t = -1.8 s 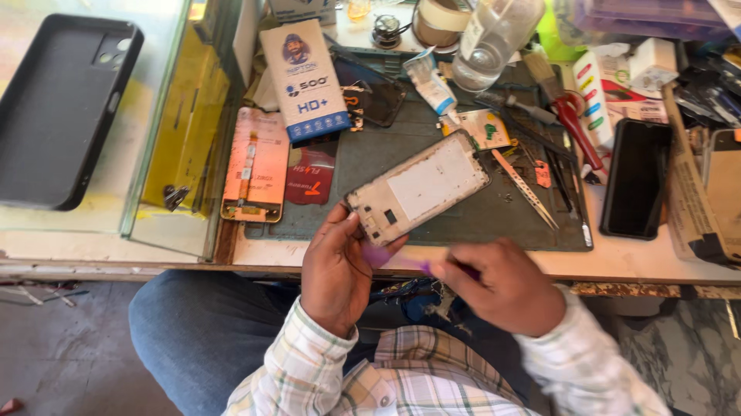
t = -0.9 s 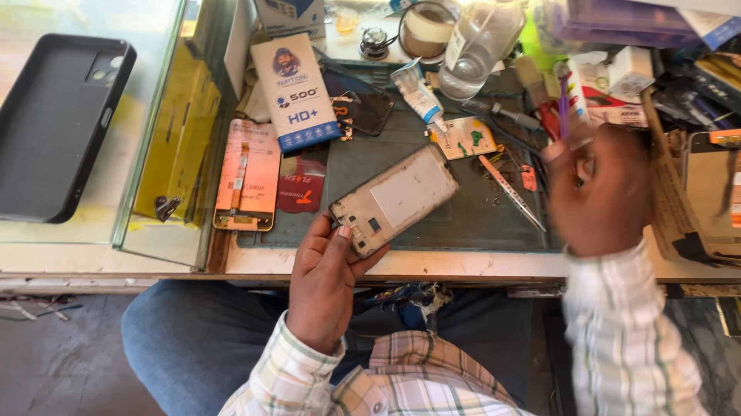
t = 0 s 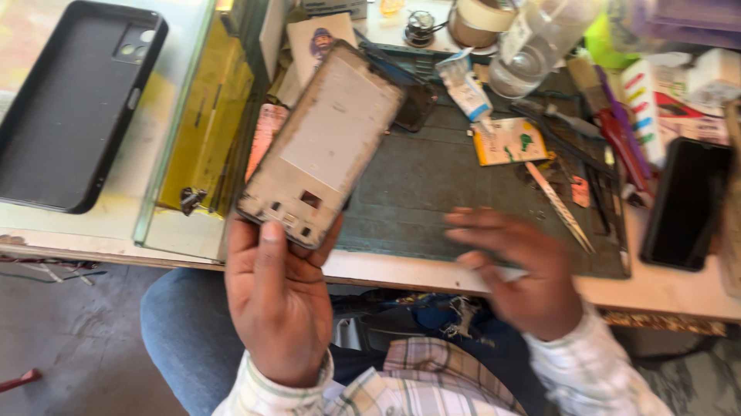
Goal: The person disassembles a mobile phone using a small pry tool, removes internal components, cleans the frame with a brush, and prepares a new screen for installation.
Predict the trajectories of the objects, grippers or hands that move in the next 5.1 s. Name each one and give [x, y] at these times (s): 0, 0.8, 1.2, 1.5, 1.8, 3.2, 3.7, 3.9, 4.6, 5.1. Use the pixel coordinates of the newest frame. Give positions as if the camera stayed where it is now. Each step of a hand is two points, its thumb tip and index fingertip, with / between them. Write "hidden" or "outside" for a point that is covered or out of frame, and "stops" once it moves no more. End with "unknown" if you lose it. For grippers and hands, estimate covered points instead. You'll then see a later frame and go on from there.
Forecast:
phone chassis frame: [321, 146] [465, 209] [459, 228] [462, 240] [470, 238] [478, 230] stops
white and blue Nipton screen box: [321, 49] [321, 49] [321, 49] [321, 49] [321, 49] [470, 190] [458, 156] [451, 138] [399, 20] [351, 70]
new phone screen with blue backing: hidden hidden hidden hidden hidden hidden hidden hidden [548, 179] [535, 212]
left hand: [266, 225]/[263, 178] [459, 284]/[439, 233] [474, 295]/[455, 246] [470, 310]/[462, 275] [395, 167]/[369, 138] [421, 235]/[487, 117] [513, 236]/[468, 63] [514, 200]/[489, 76] [435, 107]/outside [449, 151]/[445, 127]
right hand: [463, 256]/[456, 233] [452, 240]/[480, 175] [462, 232]/[474, 172] [484, 212]/[459, 176] [478, 208]/[469, 176] [528, 168]/[527, 126] [525, 186]/[505, 162] [508, 199]/[485, 180] [598, 223]/[590, 198] [603, 245]/[620, 228]

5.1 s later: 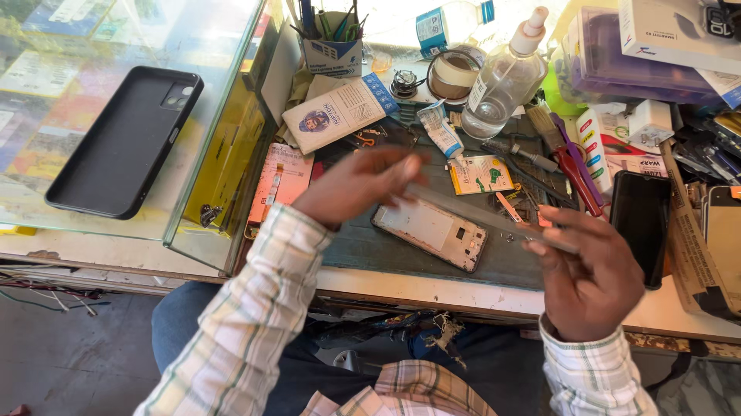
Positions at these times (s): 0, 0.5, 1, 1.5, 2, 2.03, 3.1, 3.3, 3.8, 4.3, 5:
new phone screen with blue backing: [486, 216] [484, 232] [488, 207] [450, 180] [441, 177] [441, 178] [441, 178] [442, 178] [444, 179] [441, 181] [423, 181]
small blue sticker: hidden [451, 217] [459, 220] [441, 211] [435, 212] [435, 212] [438, 213] [439, 211] hidden hidden hidden
left hand: [416, 168]/[420, 156] [423, 210]/[438, 186] [451, 234]/[463, 209] [444, 228]/[445, 195] [441, 228]/[445, 204] [441, 228]/[445, 204] [441, 231]/[445, 204] [442, 233]/[447, 204] [443, 216]/[442, 213] [439, 211]/[444, 208] [421, 201]/[428, 192]
right hand: [542, 242]/[550, 225] [518, 257]/[585, 204] [525, 204]/[521, 175] [456, 226]/[468, 206] [451, 225]/[456, 205] [450, 225]/[455, 206] [452, 223]/[456, 207] [447, 224]/[455, 208] [452, 223]/[458, 211] [446, 236]/[450, 226] [420, 279]/[425, 273]

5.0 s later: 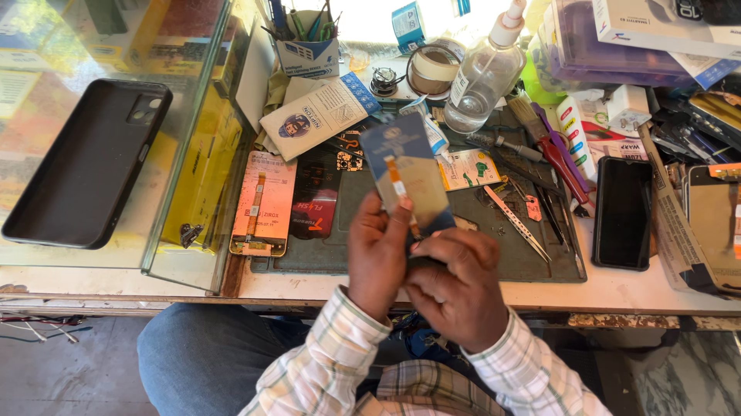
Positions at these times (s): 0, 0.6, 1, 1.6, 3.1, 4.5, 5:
phone chassis frame: [459, 225] [459, 225] [459, 225] [459, 225] [418, 229] [433, 230] [429, 233]
new phone screen with blue backing: [408, 179] [401, 181] [402, 185] [484, 232] [609, 219] [495, 222] [475, 218]
small blue sticker: hidden [617, 276] [621, 290] [633, 295] stops
left hand: [407, 200]/[413, 191] [400, 203]/[403, 190] [402, 205]/[406, 196] [469, 248]/[482, 232] [396, 254]/[395, 174] [422, 264]/[388, 143] [423, 263]/[392, 143]
right hand: [411, 280]/[416, 274] [621, 277]/[632, 276] [625, 284]/[640, 283] [552, 258]/[519, 222] [597, 259]/[600, 185] [493, 274]/[504, 167] [483, 273]/[484, 165]

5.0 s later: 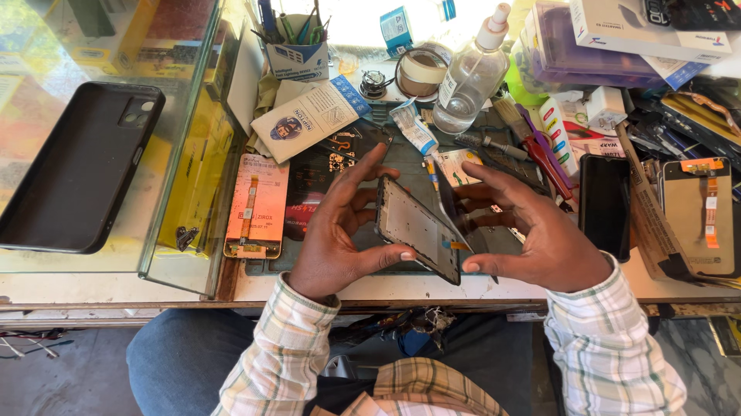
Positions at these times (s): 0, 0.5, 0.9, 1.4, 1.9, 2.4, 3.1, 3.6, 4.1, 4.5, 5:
phone chassis frame: [419, 230] [420, 241] [418, 243] [415, 242] [417, 243] [411, 234] [415, 226] [440, 227] [432, 234] [422, 224] [422, 229]
new phone screen with blue backing: [461, 217] [435, 232] [428, 235] [423, 235] [426, 236] [416, 227] [415, 215] [442, 218] hidden hidden hidden
left hand: [413, 261]/[380, 146] [420, 261]/[392, 156] [418, 253]/[382, 154] [412, 247]/[379, 152] [412, 247]/[387, 160] [391, 211]/[380, 170] [367, 193]/[370, 171] [371, 204]/[382, 183] [373, 200]/[363, 218] [338, 203]/[380, 179] [346, 189]/[398, 175]
right hand: [470, 270]/[468, 166] [440, 281]/[433, 197] [434, 285]/[425, 205] [429, 285]/[421, 205] [428, 286]/[419, 207] [457, 291]/[426, 213] [484, 254]/[469, 225] [500, 248]/[499, 227] [488, 257]/[475, 240] [482, 251]/[465, 235] [476, 252]/[474, 213]

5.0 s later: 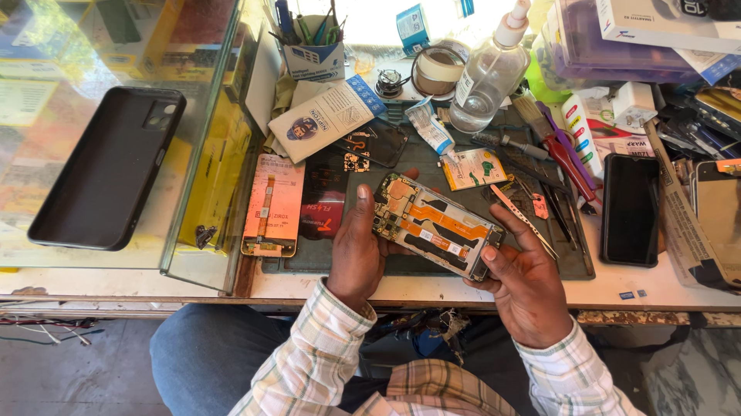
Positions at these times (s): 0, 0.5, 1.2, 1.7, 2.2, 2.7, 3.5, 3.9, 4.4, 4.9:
phone chassis frame: [435, 226] [423, 227] [409, 228] [404, 229] [423, 231] [431, 223] stops
left hand: [358, 185]/[411, 172] [352, 202]/[404, 166] [334, 214]/[398, 164] [326, 210]/[398, 166] [350, 215]/[424, 171] [374, 228]/[432, 176] [380, 238]/[431, 193] [375, 235]/[434, 180] [377, 233]/[435, 183] [379, 231]/[436, 184]
right hand: [491, 251]/[490, 211] [477, 255]/[474, 220] [468, 256]/[461, 228] [546, 376]/[530, 349] [553, 309]/[548, 293] [428, 245]/[432, 220] [437, 240]/[436, 219] [436, 244]/[438, 229] [431, 247]/[427, 226] [429, 247]/[426, 226]

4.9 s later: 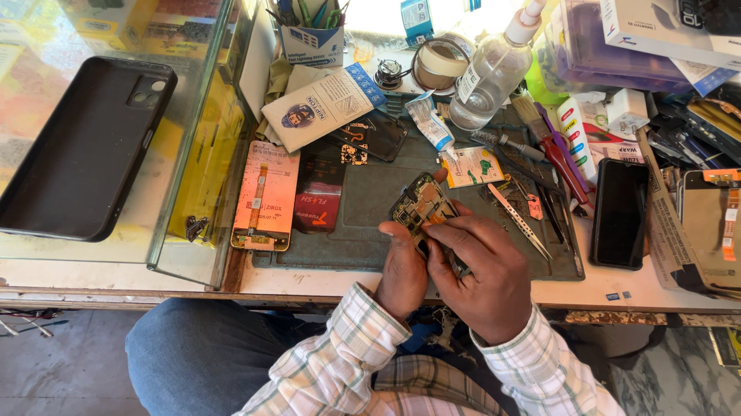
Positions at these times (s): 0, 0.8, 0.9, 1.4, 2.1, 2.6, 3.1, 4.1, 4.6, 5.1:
phone chassis frame: [434, 223] [432, 223] [432, 223] [434, 223] [433, 224] [433, 221] [434, 222] [449, 224] [448, 201] [472, 200]
left hand: [384, 226]/[440, 181] [384, 226]/[436, 178] [383, 225]/[436, 177] [380, 227]/[441, 179] [382, 227]/[441, 179] [383, 223]/[440, 175] [381, 224]/[442, 177] [403, 188]/[447, 183] [430, 191]/[433, 170] [453, 208]/[457, 188]
right hand: [433, 244]/[432, 223] [429, 245]/[428, 226] [429, 245]/[428, 225] [432, 244]/[432, 222] [431, 244]/[430, 226] [429, 244]/[429, 223] [430, 244]/[432, 223] [462, 227]/[453, 212] [461, 212]/[466, 200] [465, 211]/[474, 185]

